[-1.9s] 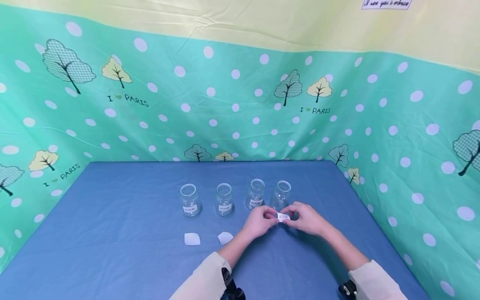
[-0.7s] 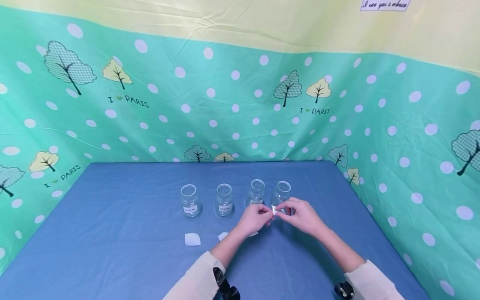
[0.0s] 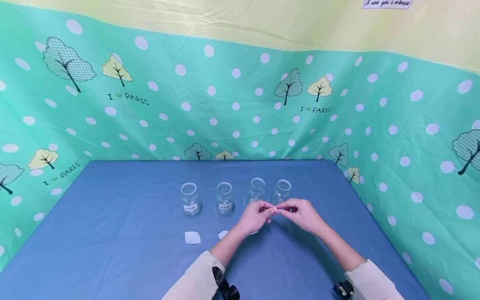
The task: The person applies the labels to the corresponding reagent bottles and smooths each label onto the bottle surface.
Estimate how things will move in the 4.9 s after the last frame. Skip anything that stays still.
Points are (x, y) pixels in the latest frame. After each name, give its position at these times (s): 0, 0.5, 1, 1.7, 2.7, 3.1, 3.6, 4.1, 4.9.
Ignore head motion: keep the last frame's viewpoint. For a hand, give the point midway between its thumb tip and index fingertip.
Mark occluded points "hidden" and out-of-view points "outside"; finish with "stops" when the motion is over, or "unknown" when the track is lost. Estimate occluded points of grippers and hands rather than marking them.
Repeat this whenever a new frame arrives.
white adhesive label with writing: (275, 209) (274, 207) (278, 206) (283, 200) (281, 202) (281, 204) (280, 205) (280, 206) (276, 207)
white label backing paper: (275, 210) (274, 208) (277, 209) (276, 207) (274, 221) stops
left hand: (273, 212) (273, 210) (270, 215) (267, 216) (268, 227) (267, 229) (266, 229) (265, 227) (270, 215)
right hand: (274, 212) (274, 208) (280, 205) (287, 199) (285, 202) (285, 203) (284, 204) (284, 204) (280, 205)

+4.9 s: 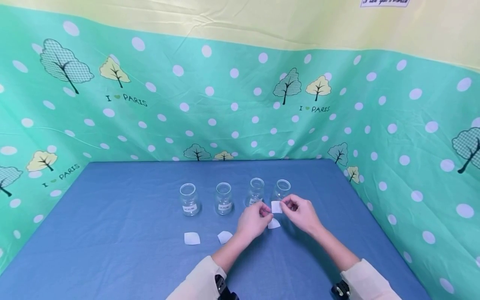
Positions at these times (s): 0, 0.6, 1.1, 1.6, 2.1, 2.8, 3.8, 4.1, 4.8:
left hand: (269, 215) (269, 209) (267, 205) (264, 205) (265, 206) (273, 209) (277, 207) stops
right hand: (279, 205) (273, 210) (271, 213) (270, 214) (278, 204) (285, 207) stops

